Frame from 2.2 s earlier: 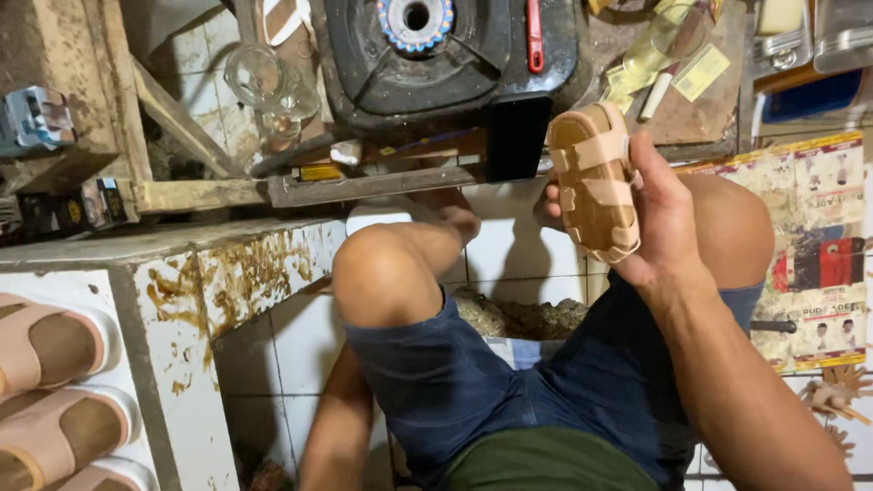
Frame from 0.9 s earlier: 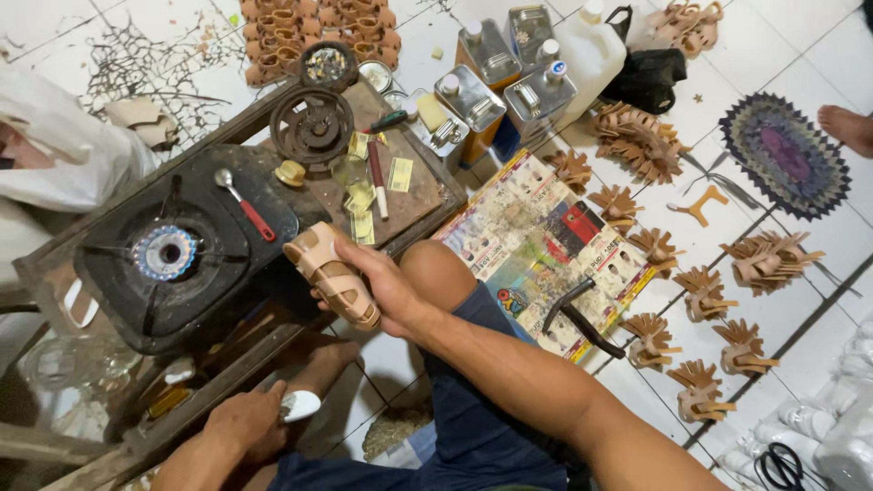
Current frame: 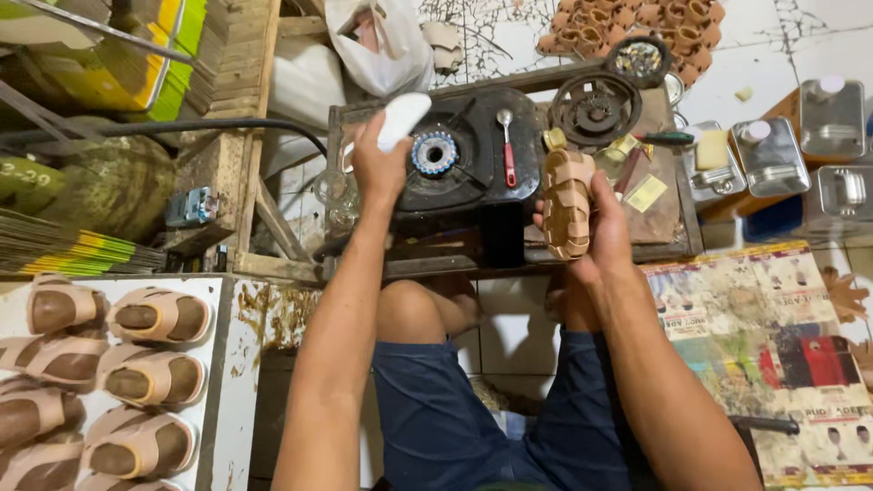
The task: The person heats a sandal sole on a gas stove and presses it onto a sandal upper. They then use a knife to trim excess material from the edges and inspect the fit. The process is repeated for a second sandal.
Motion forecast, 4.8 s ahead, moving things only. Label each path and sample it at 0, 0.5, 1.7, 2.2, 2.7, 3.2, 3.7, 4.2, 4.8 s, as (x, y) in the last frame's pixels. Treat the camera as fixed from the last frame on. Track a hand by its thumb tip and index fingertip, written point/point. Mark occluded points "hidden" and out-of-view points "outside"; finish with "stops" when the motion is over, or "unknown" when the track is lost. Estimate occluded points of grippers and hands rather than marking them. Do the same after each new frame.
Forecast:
tan sandal upper on a shoe last: (567, 205) (569, 203) (570, 199) (539, 191) (412, 122) (393, 120) (483, 181) (549, 310) (493, 337)
white sandal sole: (402, 120) (387, 141) (387, 183) (418, 156) (452, 298) (406, 300) (402, 317) (446, 314) (451, 312)
left hand: (410, 130)/(380, 95) (378, 130)/(396, 112) (384, 190)/(403, 174) (426, 166)/(377, 132) (437, 281)/(427, 272) (373, 297)/(403, 272) (344, 304)/(388, 266) (390, 294)/(434, 253) (427, 326)/(450, 279)
right hand: (601, 170)/(559, 168) (605, 169)/(561, 167) (606, 167)/(559, 167) (550, 158)/(527, 160) (403, 129)/(413, 99) (382, 119)/(395, 100) (478, 147)/(465, 158) (569, 299)/(534, 273) (475, 376)/(518, 308)

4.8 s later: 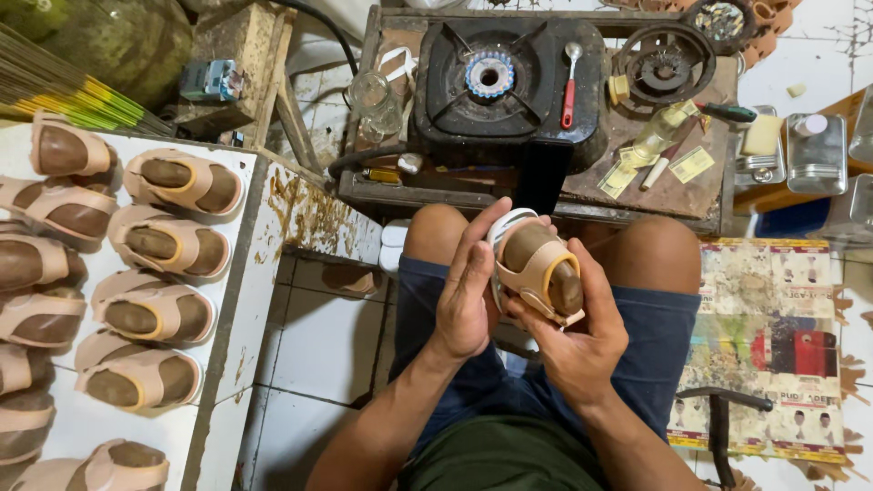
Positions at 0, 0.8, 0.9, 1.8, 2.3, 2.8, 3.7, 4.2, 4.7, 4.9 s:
tan sandal upper on a shoe last: (540, 269) (533, 293) (530, 306) (525, 340) (519, 346) (519, 344) (549, 326) (549, 328) (547, 338) (540, 392)
white sandal sole: (505, 235) (506, 254) (505, 264) (503, 294) (496, 299) (494, 300) (502, 318) (502, 320) (503, 317) (527, 341)
left hand: (481, 244)/(507, 202) (477, 267)/(508, 232) (474, 282)/(505, 243) (469, 320)/(504, 278) (459, 322)/(494, 282) (460, 325)/(493, 289) (509, 379)/(484, 268) (509, 386)/(502, 275) (471, 306)/(483, 264) (485, 320)/(527, 335)
right hand: (511, 305)/(574, 243) (501, 319)/(561, 270) (498, 332)/(559, 284) (491, 366)/(558, 315) (487, 373)/(551, 321) (486, 373)/(546, 319) (524, 364)/(562, 302) (534, 363)/(551, 314) (533, 365)/(564, 300) (543, 404)/(539, 360)

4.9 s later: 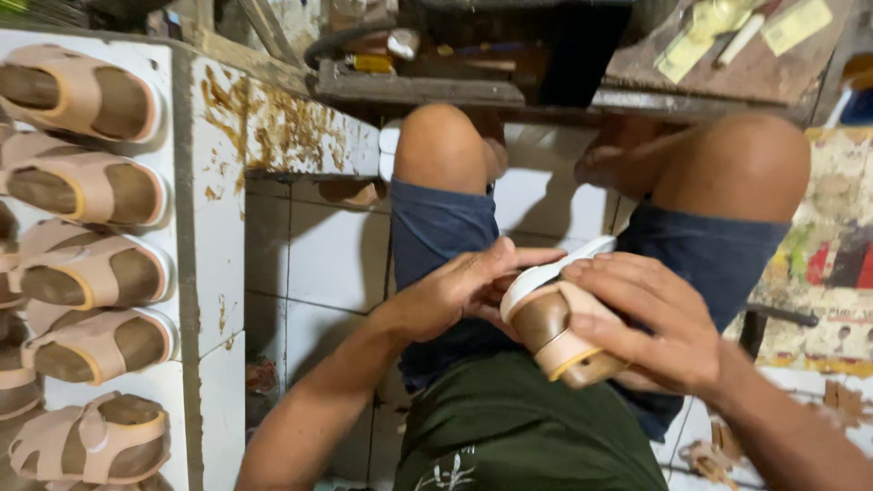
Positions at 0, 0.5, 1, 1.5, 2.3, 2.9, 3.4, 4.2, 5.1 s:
tan sandal upper on a shoe last: (566, 334) (629, 364) (567, 367) (563, 372) (555, 361) (535, 287) (544, 284) (627, 142) (621, 136)
white sandal sole: (552, 273) (592, 318) (563, 302) (559, 313) (562, 300) (577, 257) (583, 252) (623, 169) (609, 160)
left hand: (500, 247)/(551, 257) (545, 397)/(586, 296) (525, 313)/(558, 307) (520, 323)/(551, 322) (535, 336)/(549, 304) (525, 254)/(526, 209) (538, 244)/(537, 209) (628, 195)/(658, 110) (633, 169)/(626, 114)
right hand: (569, 349)/(570, 307) (657, 358)/(657, 293) (572, 364)/(598, 311) (563, 372)/(593, 320) (571, 368)/(584, 290) (608, 329)/(631, 268) (601, 321)/(619, 242) (640, 193)/(721, 139) (658, 194)/(679, 177)

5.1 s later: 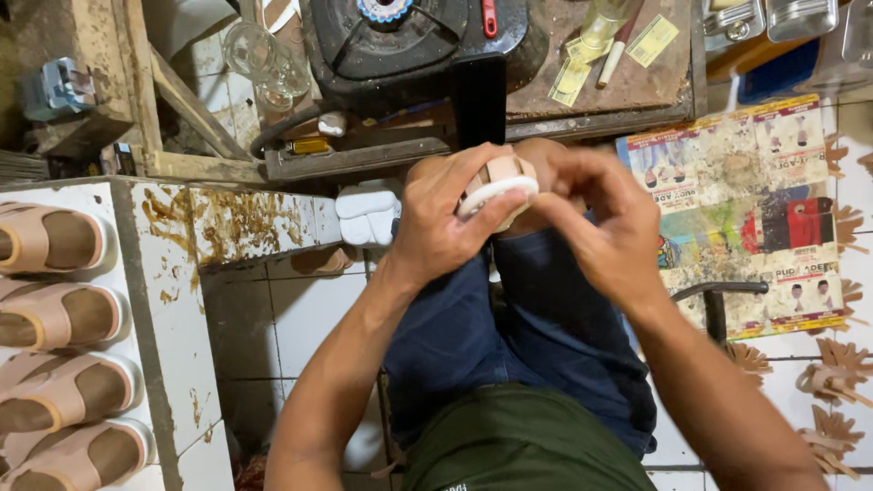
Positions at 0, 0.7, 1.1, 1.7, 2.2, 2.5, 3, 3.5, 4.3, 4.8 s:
tan sandal upper on a shoe last: (499, 175) (496, 309) (497, 318) (496, 298) (543, 341) (559, 338) (576, 308) (492, 284) (499, 290) (500, 295)
white sandal sole: (496, 195) (529, 291) (527, 288) (520, 260) (541, 287) (558, 283) (532, 287) (524, 277) (531, 284) (532, 289)
dark metal T-shaped cobbler's hammer: (715, 303) (715, 303) (715, 303) (715, 303) (715, 303) (715, 303) (715, 303) (715, 303) (649, 259) (627, 262)
left hand: (518, 198)/(498, 156) (473, 303)/(493, 237) (490, 318)/(497, 251) (510, 310)/(496, 236) (601, 370)/(505, 307) (618, 405)/(557, 276) (528, 263)/(551, 248) (465, 255)/(493, 209) (481, 273)/(507, 225) (486, 279)/(513, 239)
right hand: (556, 212)/(570, 193) (546, 308)/(540, 251) (541, 313)/(532, 265) (557, 311)/(543, 265) (577, 363)/(615, 254) (552, 362)/(603, 268) (604, 370)/(590, 241) (671, 262)/(702, 228) (630, 254)/(589, 238) (569, 287)/(548, 270)

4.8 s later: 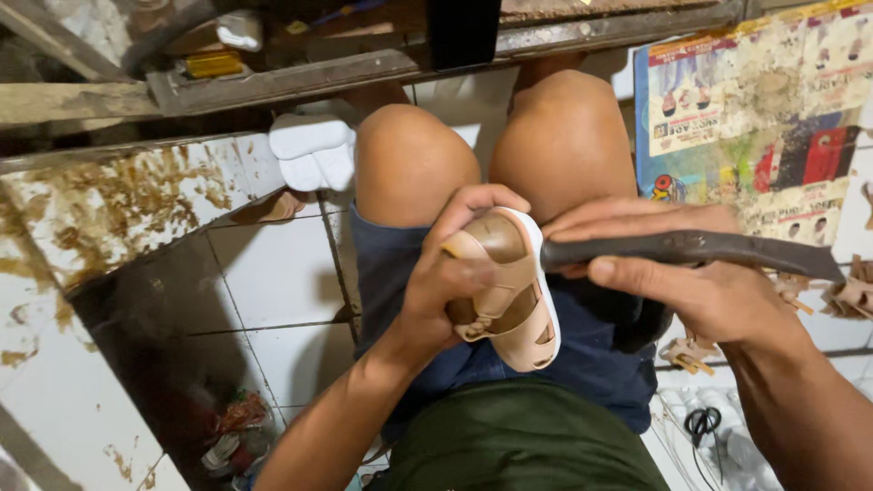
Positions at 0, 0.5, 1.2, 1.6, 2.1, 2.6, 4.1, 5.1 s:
tan sandal upper on a shoe last: (499, 286) (497, 278) (495, 257) (543, 322) (525, 286) (549, 314) (515, 292) (515, 281)
white sandal sole: (543, 280) (541, 271) (537, 249) (564, 266) (555, 265) (564, 290) (563, 269) (562, 241)
dark metal T-shaped cobbler's hammer: (682, 254) (680, 297) (675, 312) (748, 306) (704, 224) (718, 218) (698, 331) (702, 331)
left hand: (483, 271)/(513, 204) (476, 255)/(508, 186) (446, 222)/(476, 165) (419, 239)/(498, 246) (551, 333)/(533, 270) (571, 350)/(551, 289) (501, 246)/(525, 229) (519, 258)/(530, 237)
right hand: (589, 274)/(561, 248) (600, 310)/(572, 278) (633, 327)/(587, 301) (721, 301)/(641, 257) (654, 261)/(601, 247) (622, 295)/(577, 282) (637, 346)/(599, 316) (612, 315)/(596, 282)

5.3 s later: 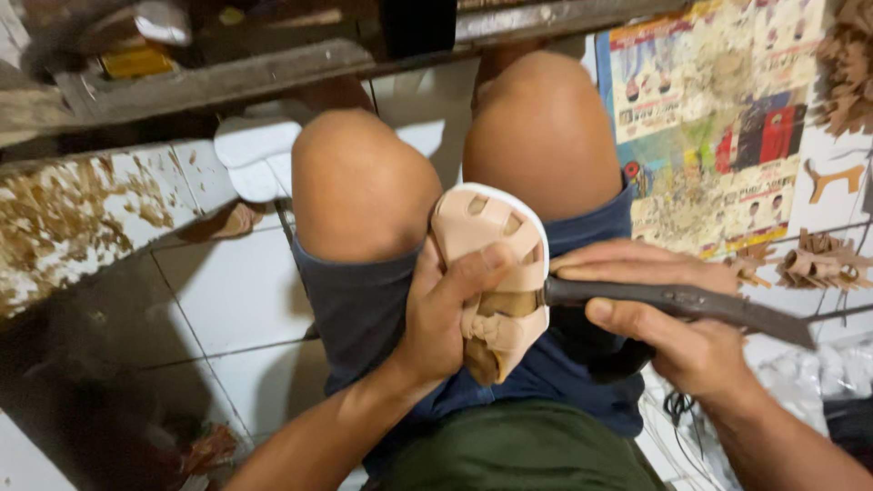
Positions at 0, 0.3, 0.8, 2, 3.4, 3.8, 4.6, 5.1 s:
tan sandal upper on a shoe last: (491, 280) (494, 292) (496, 297) (524, 298) (364, 283) (375, 319) (394, 382) (502, 405)
white sandal sole: (537, 232) (541, 244) (541, 242) (539, 261) (431, 216) (447, 246) (498, 264) (602, 314)
dark metal T-shaped cobbler's hammer: (678, 301) (687, 294) (692, 266) (709, 222) (717, 382) (724, 363) (796, 432) (795, 434)
left hand: (493, 251)/(496, 216) (506, 263)/(505, 235) (512, 279)/(504, 242) (547, 323)/(525, 286) (429, 293)/(151, 182) (459, 339)/(110, 193) (273, 359)/(460, 281) (573, 390)/(472, 410)
right hand: (597, 306)/(569, 271) (599, 305)/(571, 273) (611, 290)/(575, 257) (637, 289)/(586, 273) (619, 365)/(592, 285) (654, 377)/(598, 298) (665, 429)/(625, 355) (643, 398)/(612, 328)

